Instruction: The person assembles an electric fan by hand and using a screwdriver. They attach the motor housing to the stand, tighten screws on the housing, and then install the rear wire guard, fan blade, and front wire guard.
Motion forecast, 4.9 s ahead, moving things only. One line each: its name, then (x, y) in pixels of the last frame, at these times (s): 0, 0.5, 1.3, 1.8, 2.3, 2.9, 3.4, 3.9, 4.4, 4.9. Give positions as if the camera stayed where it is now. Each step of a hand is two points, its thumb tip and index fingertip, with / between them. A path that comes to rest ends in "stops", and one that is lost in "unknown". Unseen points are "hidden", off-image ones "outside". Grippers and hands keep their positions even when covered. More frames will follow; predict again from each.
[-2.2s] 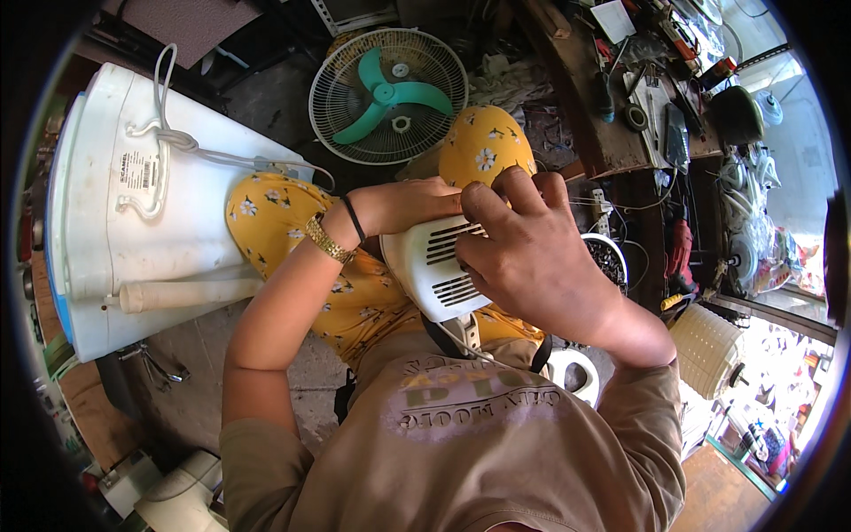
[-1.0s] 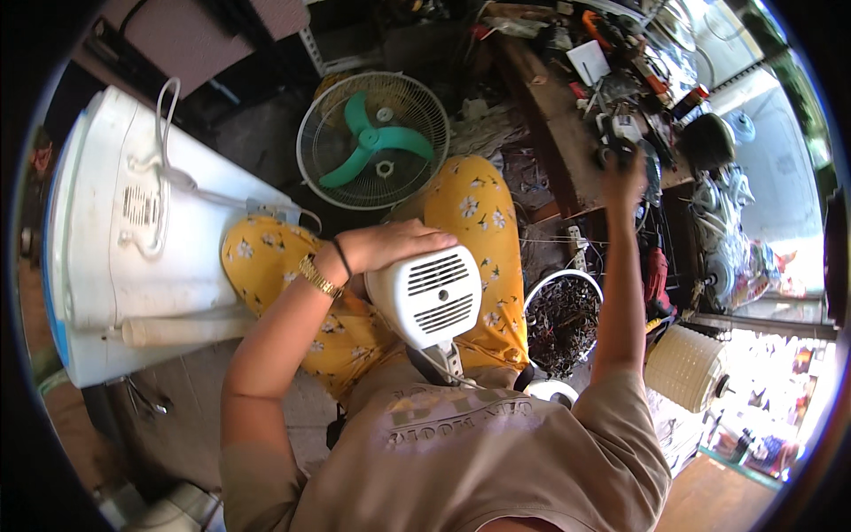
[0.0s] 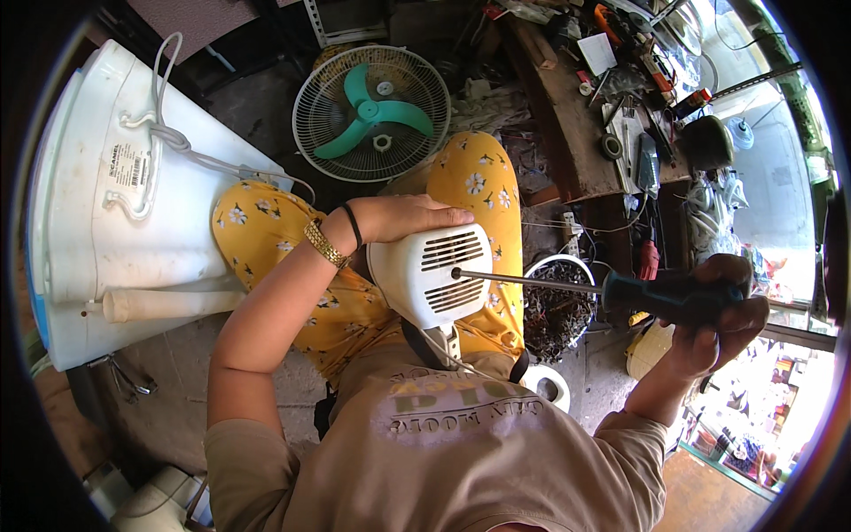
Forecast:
white fan motor housing: (433, 274) (435, 280) (435, 268) (434, 266) (433, 267) (433, 260) (418, 254) (510, 286) (522, 266) (403, 250)
long screwdriver with black and blue handle: (618, 293) (597, 342) (607, 339) (621, 310) (674, 147) (607, 134) (598, 134) stops
left hand: (468, 217)/(461, 237) (476, 226)/(467, 239) (474, 213)/(460, 237) (474, 207)/(463, 234) (476, 213)/(460, 239) (472, 205)/(458, 229) (449, 193)/(444, 212) (574, 264)/(537, 234) (543, 233)/(516, 208) (444, 190)/(441, 215)
right hand: (708, 344)/(727, 311) (639, 393)/(665, 382) (666, 412)/(702, 339) (675, 377)/(712, 294) (700, 182)/(702, 171) (585, 147)/(591, 138) (445, 254)/(473, 206) (553, 257)/(534, 235) (574, 268)/(571, 242) (534, 245)/(537, 220)

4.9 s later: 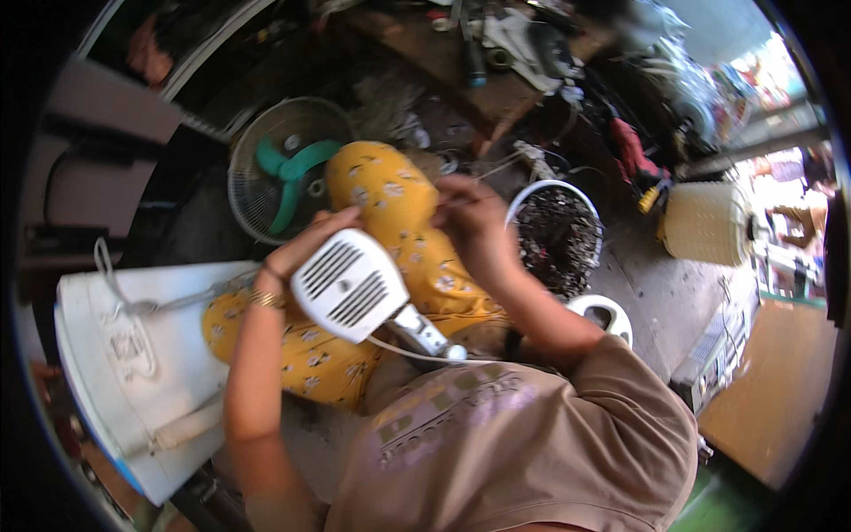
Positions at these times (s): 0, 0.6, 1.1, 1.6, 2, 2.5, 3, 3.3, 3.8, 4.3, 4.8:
white fan motor housing: (348, 285) (372, 296) (368, 303) (364, 297) (366, 289) (362, 286) (366, 286) (366, 288) (369, 288) stops
left hand: (348, 215)/(365, 234) (368, 228)/(370, 238) (354, 228)/(377, 244) (341, 253)/(376, 242) (342, 243)/(375, 237) (336, 238)/(371, 235) (341, 238)/(373, 235) (343, 241)/(374, 235) (345, 243)/(375, 234) (350, 244)/(377, 235) (353, 245)/(384, 234)
right hand: (454, 212)/(443, 186) (424, 216)/(409, 184) (382, 271)/(361, 250) (477, 208)/(470, 187) (516, 242)/(524, 217) (522, 250)/(527, 223) (521, 255)/(523, 232) (520, 267)/(518, 244) (531, 243)/(528, 223) (554, 204)/(554, 202) (544, 186)/(546, 181)

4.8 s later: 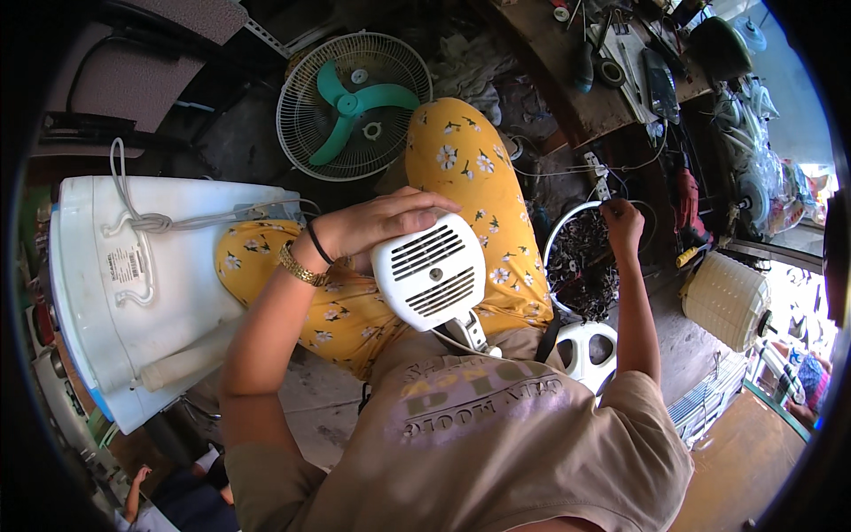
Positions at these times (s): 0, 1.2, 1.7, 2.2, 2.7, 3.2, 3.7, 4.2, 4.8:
white fan motor housing: (428, 270) (430, 279) (428, 276) (430, 270) (434, 270) (434, 271) (437, 273) (435, 285) (438, 290)
long screwdriver with black and blue handle: (584, 60) (584, 60) (584, 60) (585, 51) (768, 173) (656, 299) (644, 310) (616, 396) (618, 423)
left hand: (426, 219)/(452, 210) (443, 226)/(467, 216) (438, 228)/(458, 213) (441, 218)/(459, 212) (456, 210)/(466, 210) (456, 214)/(463, 211) (459, 217)/(464, 211) (461, 233)/(461, 218) (463, 241)/(448, 199)
right hand: (605, 208)/(608, 204) (487, 272)/(482, 250) (513, 211)/(524, 202) (574, 64)/(604, 47) (793, 223)/(799, 202) (726, 352)/(745, 320) (706, 377)/(736, 342) (676, 466)/(706, 449) (661, 516)/(705, 500)

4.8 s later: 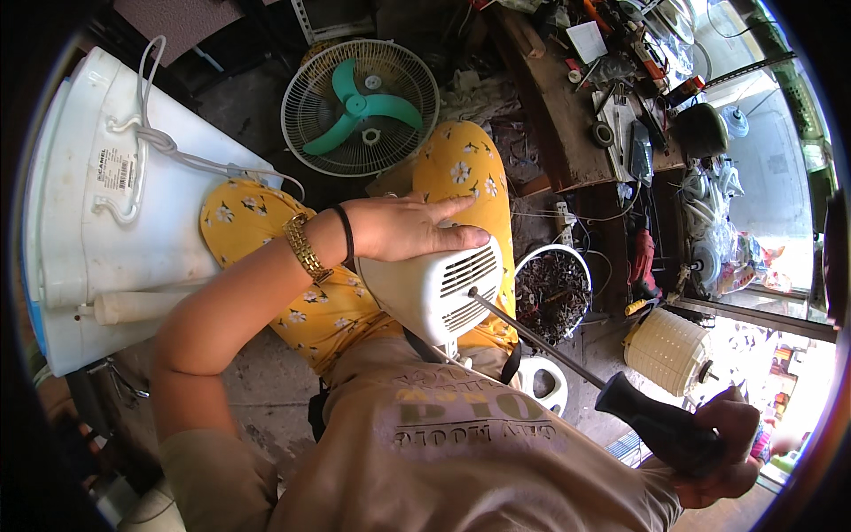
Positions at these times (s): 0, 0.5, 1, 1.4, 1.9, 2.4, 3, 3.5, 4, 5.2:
long screwdriver with black and blue handle: (614, 395) (633, 426) (632, 396) (616, 400) (633, 403) (633, 409) (631, 389) (628, 383) (628, 381) (634, 357)
left hand: (480, 238)/(453, 208) (489, 273)/(450, 209) (480, 253)/(443, 207) (467, 236)/(442, 215) (441, 280)/(453, 219) (447, 298)/(433, 202) (472, 278)/(441, 206) (474, 271)/(443, 216) (479, 269)/(446, 215) (482, 248)/(454, 214)
right hand: (664, 475)/(705, 443) (677, 474)/(725, 448) (699, 474)/(729, 434) (700, 476)/(734, 418) (694, 460)/(725, 401) (695, 466)/(724, 407) (701, 463)/(712, 416) (702, 484)/(719, 428) (692, 450)/(724, 406) (727, 420)/(756, 377)

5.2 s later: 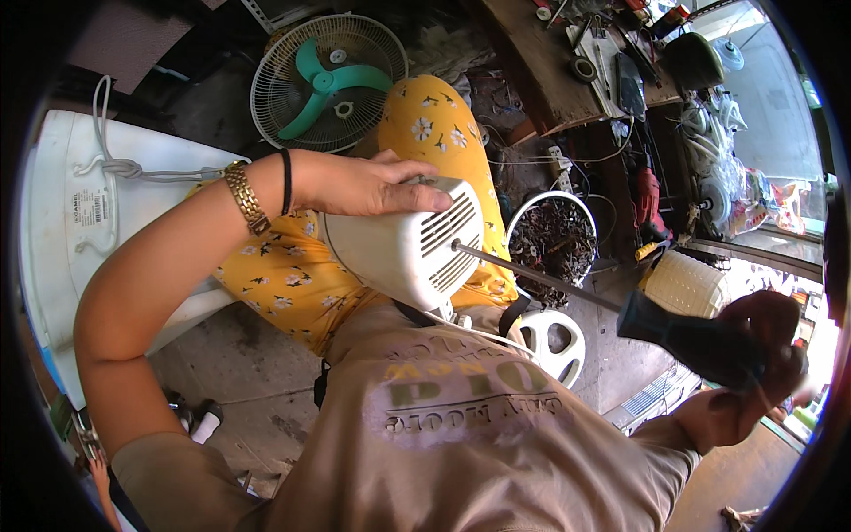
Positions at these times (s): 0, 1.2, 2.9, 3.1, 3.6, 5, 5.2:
white fan motor housing: (406, 243) (425, 233) (411, 115) (408, 115) (402, 123) stops
long screwdriver with black and blue handle: (634, 317) (548, 236) stops
round white speed knob: hidden hidden hidden hidden (462, 119) (442, 130) (448, 131)
left hand: (439, 204)/(421, 173) (397, 184)/(414, 146) (368, 83)/(380, 78) (366, 86)/(378, 80) (363, 87)/(374, 82) (367, 98)/(375, 91) (367, 93)/(376, 92)
right hand: (746, 397)/(780, 344) (561, 239)/(569, 242) (538, 16)/(535, 14) (529, 10)/(526, 6) (474, 111)/(479, 92) (454, 136)/(467, 125) (448, 132)/(477, 125)

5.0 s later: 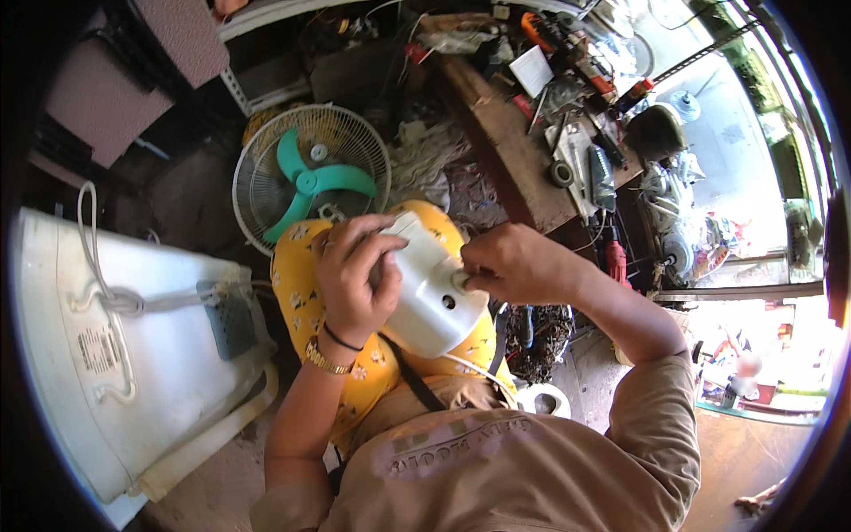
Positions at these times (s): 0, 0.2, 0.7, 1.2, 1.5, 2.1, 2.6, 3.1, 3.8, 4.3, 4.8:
white fan motor housing: (428, 287) (433, 285) (436, 281) (436, 277) (435, 286) (423, 304) (427, 313) (420, 312) (520, 303) (344, 296) (114, 418)
round white speed knob: (459, 279) (463, 277) (471, 276) (472, 273) (471, 278) hidden hidden hidden (576, 294) (343, 315) hidden
small white oscillation pin knob: hidden hidden hidden hidden (485, 255) (457, 306) hidden hidden hidden (281, 336) hidden
left hand: (394, 254)/(400, 246) (395, 252)/(399, 245) (398, 256)/(404, 246) (394, 249)/(401, 240) (394, 254)/(400, 245) (441, 334)/(425, 289) (460, 363)/(395, 323) (448, 359)/(382, 315) (463, 355)/(424, 277) (402, 319)/(394, 274) (280, 456)/(250, 282)
right hand: (471, 286)/(481, 273) (465, 282)/(487, 269) (558, 113)/(562, 108) (558, 105)/(559, 100) (499, 251)/(513, 247) (470, 320)/(481, 313) (401, 246)/(406, 219) (401, 265)/(405, 217) (571, 326)/(592, 253) (537, 397)/(544, 382) (573, 457)/(578, 462)

